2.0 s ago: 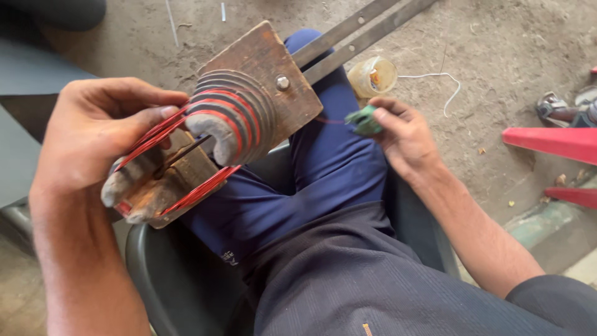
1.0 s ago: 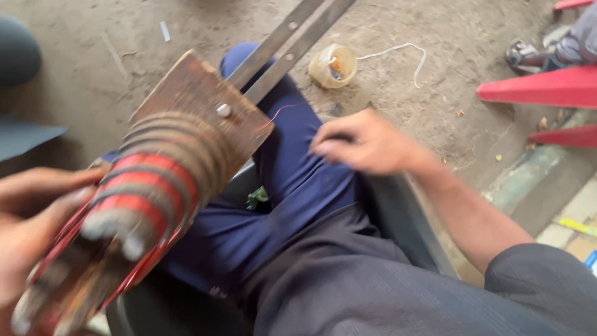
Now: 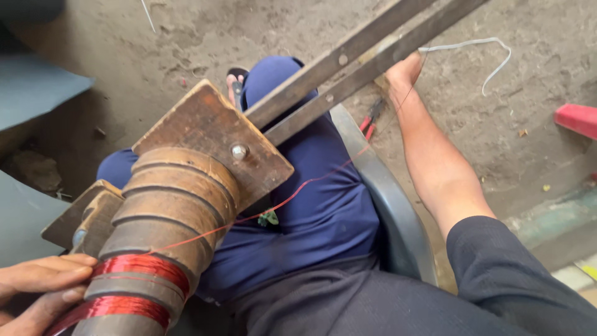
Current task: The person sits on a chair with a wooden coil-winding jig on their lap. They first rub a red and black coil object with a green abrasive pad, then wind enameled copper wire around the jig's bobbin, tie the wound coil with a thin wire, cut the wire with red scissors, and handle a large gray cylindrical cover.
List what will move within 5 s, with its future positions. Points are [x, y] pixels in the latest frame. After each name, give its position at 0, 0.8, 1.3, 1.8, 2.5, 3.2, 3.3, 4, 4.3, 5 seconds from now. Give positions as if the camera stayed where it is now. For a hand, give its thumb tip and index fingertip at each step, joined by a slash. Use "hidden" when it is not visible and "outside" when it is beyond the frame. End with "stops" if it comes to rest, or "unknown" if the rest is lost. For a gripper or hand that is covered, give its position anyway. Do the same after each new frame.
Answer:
wooden coil-winding jig with red copper coils: [173, 205] [180, 200] [174, 206] [130, 278] [100, 326] [106, 318] [111, 311] [104, 311] [105, 311] [114, 299]
thin white tie wire: [485, 40] [469, 57] [494, 68] [596, 112] [287, 209] [314, 182] [296, 188] [300, 211] [299, 205] hidden
left hand: [93, 264]/[103, 246] [113, 244]/[122, 227] [115, 233]/[125, 213] [138, 302]/[149, 289] outside outside outside outside outside outside/[144, 334]
right hand: [388, 46]/[391, 50] [549, 42]/[535, 43] unknown

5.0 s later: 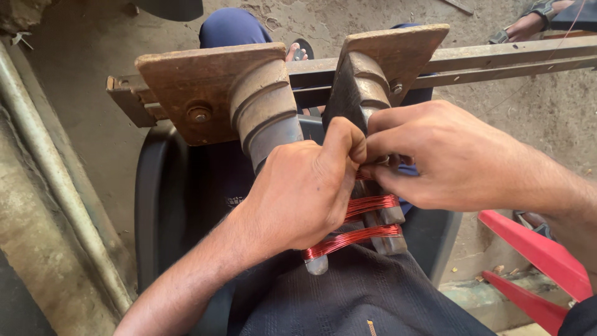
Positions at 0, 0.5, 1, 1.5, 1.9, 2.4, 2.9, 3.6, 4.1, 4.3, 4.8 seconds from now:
wooden coil-winding jig with red copper coils: [312, 117] [313, 114] [313, 109] [313, 111] [319, 110] [320, 108] [323, 106] [314, 111] [319, 119] stops
thin white tie wire: hidden hidden hidden [359, 188] [360, 194] [359, 181] [358, 167] [339, 169] [341, 172] stops
left hand: [354, 165]/[350, 149] [343, 190]/[345, 157] [329, 195]/[336, 181] [330, 190]/[338, 179] [331, 198]/[358, 174] [337, 210]/[344, 186] [336, 182]/[355, 164] [339, 228]/[335, 219] [362, 244]/[349, 216] [346, 256]/[336, 252] [358, 247]/[341, 242]
right hand: [377, 173]/[364, 166] [374, 175]/[360, 166] [363, 171]/[350, 167] [354, 178]/[342, 175] [363, 178]/[357, 178] [357, 177]/[348, 175] [365, 190]/[358, 178] [357, 190]/[355, 175] stops

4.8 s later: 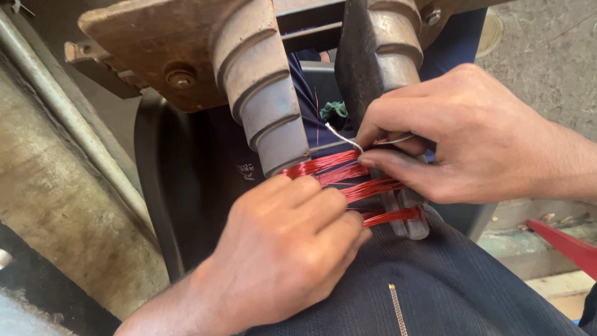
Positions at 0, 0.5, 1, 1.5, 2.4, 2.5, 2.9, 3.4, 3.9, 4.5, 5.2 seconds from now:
wooden coil-winding jig with red copper coils: [315, 73] [313, 60] [311, 59] [303, 58] [311, 55] [312, 51] [319, 45] [302, 48] [302, 17] [303, 47] [274, 24]
thin white tie wire: [353, 144] [356, 146] [354, 141] [359, 146] [382, 122] [383, 116] hidden hidden hidden [324, 107] [337, 89]
left hand: [370, 239]/[347, 234] [344, 172]/[322, 170] [349, 164]/[338, 146] [345, 170]/[338, 157] [346, 184]/[354, 178] [349, 180]/[353, 175] [336, 167]/[347, 163] [336, 138]/[337, 131] [332, 70]/[304, 89] [322, 71]/[273, 107] [318, 126]/[325, 99]
right hand: [372, 166]/[370, 145] [373, 162]/[371, 143] [370, 164]/[373, 144] [377, 159]/[367, 134] [383, 139]/[370, 129] [385, 138]/[354, 125] [376, 135]/[354, 131] [389, 129]/[376, 110] [448, 25]/[430, 12] [340, 135]/[344, 120] [369, 112]/[370, 101]

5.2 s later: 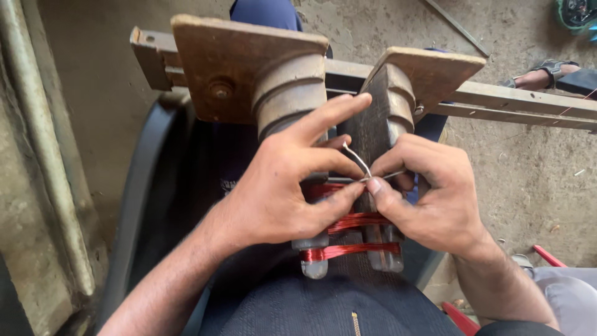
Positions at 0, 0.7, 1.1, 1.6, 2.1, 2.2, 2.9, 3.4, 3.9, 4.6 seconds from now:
wooden coil-winding jig with red copper coils: [336, 117] [340, 154] [347, 146] [346, 146] [350, 145] [349, 146] [356, 143] [352, 149] [351, 146] [350, 144]
thin white tie wire: [366, 170] [370, 207] [379, 208] [388, 208] [372, 213] [369, 213] [368, 201] [366, 216] [376, 224] [369, 219]
left hand: [354, 192]/[364, 176] [354, 217]/[351, 209] [364, 219]/[357, 207] [367, 220]/[361, 210] [359, 229]/[361, 211] [365, 229]/[360, 211] [363, 183]/[364, 179] [357, 181]/[355, 179] [359, 216]/[364, 215] [357, 213]/[360, 208]
right hand: [377, 190]/[380, 183] [376, 210]/[381, 198] [383, 210]/[378, 197] [386, 213]/[380, 209] [387, 212]/[380, 205] [385, 210]/[379, 203] [389, 217]/[385, 205] [395, 240]/[381, 229] [401, 232]/[386, 221] [392, 224]/[377, 216]

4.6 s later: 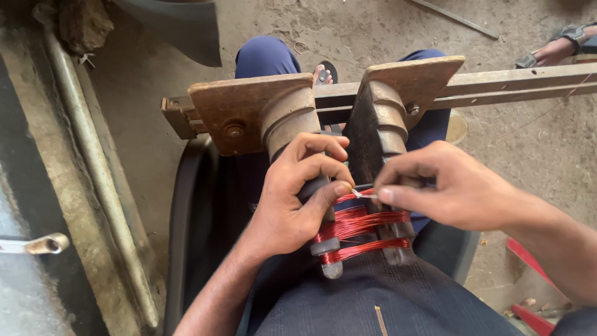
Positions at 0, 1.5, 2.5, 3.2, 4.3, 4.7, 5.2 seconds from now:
thin white tie wire: [362, 195] [357, 178] [365, 203] [357, 162] [360, 169] [358, 176] [357, 175]
left hand: [345, 190]/[345, 183] [350, 191]/[350, 180] [355, 184]/[355, 178] [344, 163]/[344, 158] [353, 177]/[353, 158] [353, 189]/[347, 174] [355, 188]/[333, 167]
right hand: [387, 199]/[375, 195] [373, 185]/[371, 170] [381, 216]/[376, 209] [369, 162]/[378, 151] [372, 167]/[370, 168] stops

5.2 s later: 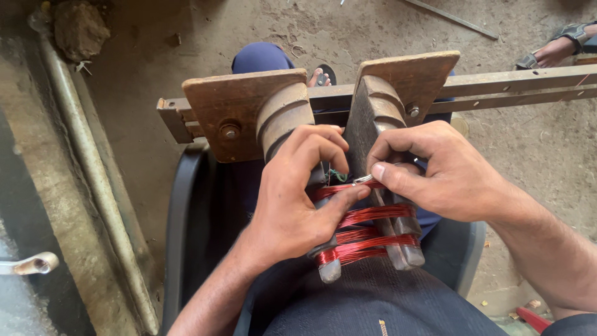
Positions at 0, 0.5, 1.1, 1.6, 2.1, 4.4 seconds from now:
wooden coil-winding jig with red copper coils: [331, 131] [329, 131] [334, 129] [331, 130] [330, 130] [329, 115]
thin white tie wire: [364, 179] [366, 179] [352, 170] [358, 187] [365, 176] [364, 119]
left hand: [363, 194]/[339, 172] [362, 190]/[355, 175] [321, 156]/[311, 166] [332, 171]/[324, 170] [361, 194]/[358, 170] [359, 163]/[352, 159]
right hand: [377, 171]/[378, 176] [378, 172]/[376, 177] [392, 178]/[381, 177] [399, 189]/[385, 179] [383, 166]/[380, 158] [474, 0]/outside

